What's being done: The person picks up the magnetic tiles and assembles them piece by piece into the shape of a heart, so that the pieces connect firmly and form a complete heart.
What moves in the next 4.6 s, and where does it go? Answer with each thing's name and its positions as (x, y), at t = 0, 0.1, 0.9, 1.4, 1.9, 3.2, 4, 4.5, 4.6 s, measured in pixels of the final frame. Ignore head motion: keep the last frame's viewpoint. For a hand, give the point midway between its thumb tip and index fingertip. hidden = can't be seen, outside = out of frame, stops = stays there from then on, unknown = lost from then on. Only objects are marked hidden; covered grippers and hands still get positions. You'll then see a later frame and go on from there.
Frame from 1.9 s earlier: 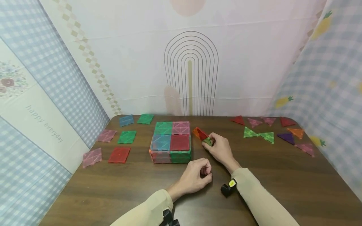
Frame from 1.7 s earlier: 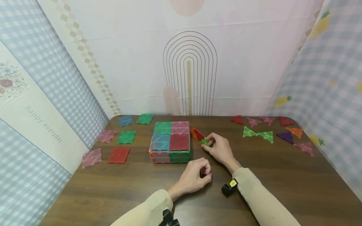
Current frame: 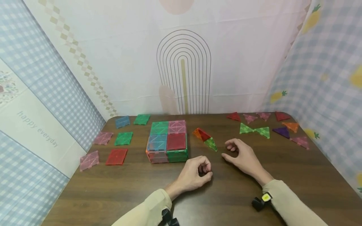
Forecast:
light green triangle tile: (245, 129) (245, 129) (245, 129) (246, 129) (248, 134) (228, 167) (218, 164) stops
light green triangle tile: (264, 131) (264, 131) (264, 131) (264, 131) (264, 131) (265, 144) (231, 159) (227, 163) (229, 163)
left hand: (212, 172) (218, 171) (251, 144) (250, 137) (250, 139) (232, 168) (220, 164) stops
right hand: (225, 149) (235, 149) (271, 144) (270, 144) (270, 143) (263, 143) (231, 159) (234, 155) (241, 149)

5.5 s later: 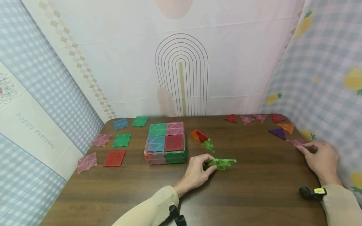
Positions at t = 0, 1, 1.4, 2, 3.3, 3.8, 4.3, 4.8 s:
light green triangle tile: (217, 164) (217, 165) (217, 165) (217, 164) (220, 139) (206, 131) stops
light green triangle tile: (226, 163) (226, 163) (227, 163) (226, 163) (228, 141) (213, 134) stops
pink triangle tile: (297, 144) (308, 147) (299, 149) (238, 166) (237, 147) (220, 140) stops
right hand: (302, 145) (313, 144) (297, 148) (239, 165) (237, 147) (220, 140) (225, 137) (240, 123)

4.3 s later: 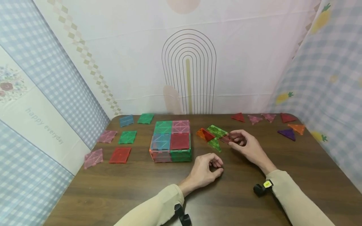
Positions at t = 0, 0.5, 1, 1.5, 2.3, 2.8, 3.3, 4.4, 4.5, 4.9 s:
red triangle tile: (239, 117) (239, 117) (239, 120) (249, 140) (240, 169) (240, 169) (241, 169) (229, 168) stops
pink triangle tile: (254, 119) (254, 119) (254, 119) (254, 119) (254, 119) (254, 119) (254, 121) (258, 142) (259, 143) (250, 158)
left hand: (223, 167) (224, 167) (223, 167) (224, 167) (228, 167) (235, 166) (240, 166) (228, 167) stops
right hand: (231, 137) (247, 123) (243, 127) (256, 146) (259, 146) (260, 125) (255, 127) (256, 141) (256, 142) (249, 157)

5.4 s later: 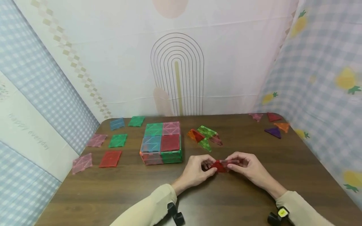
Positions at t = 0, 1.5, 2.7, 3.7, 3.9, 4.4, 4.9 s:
red triangle tile: (218, 167) (217, 166) (217, 166) (229, 165) (240, 153) (233, 136) (214, 128)
pink triangle tile: (227, 164) (227, 165) (227, 164) (241, 161) (252, 152) (244, 138) (222, 129)
purple triangle tile: (274, 132) (272, 132) (258, 152) (252, 160) (264, 153) (252, 143) (230, 133)
right hand: (229, 163) (276, 136) (255, 154) (247, 163) (258, 157) (251, 144) (230, 135)

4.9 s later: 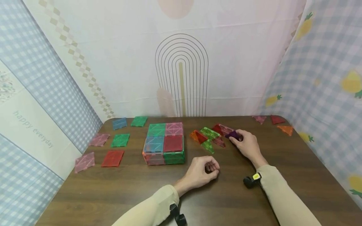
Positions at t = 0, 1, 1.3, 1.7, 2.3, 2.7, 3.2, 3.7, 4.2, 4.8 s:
pink triangle tile: (260, 119) (260, 119) (259, 118) (256, 126) (255, 149) (233, 168) (232, 171) (233, 171) (228, 176) (222, 174)
orange triangle tile: (287, 130) (287, 130) (287, 130) (287, 130) (287, 130) (287, 130) (287, 130) (287, 130) (279, 137) (276, 144)
left hand: (220, 170) (219, 171) (219, 171) (219, 171) (219, 171) (222, 168) (224, 170) (229, 175) (225, 180) (225, 175)
right hand: (233, 136) (260, 126) (256, 125) (258, 128) (256, 153) (236, 171) (269, 142) (288, 133) (280, 139) (274, 142)

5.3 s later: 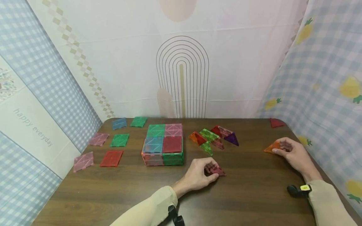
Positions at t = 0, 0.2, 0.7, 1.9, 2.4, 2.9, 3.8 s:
orange triangle tile: (273, 148) (265, 151) (253, 157) (229, 170) (230, 170) (230, 170) hidden
right hand: (273, 146) (266, 151) (253, 155) (230, 166) (256, 142) (279, 127) (274, 127)

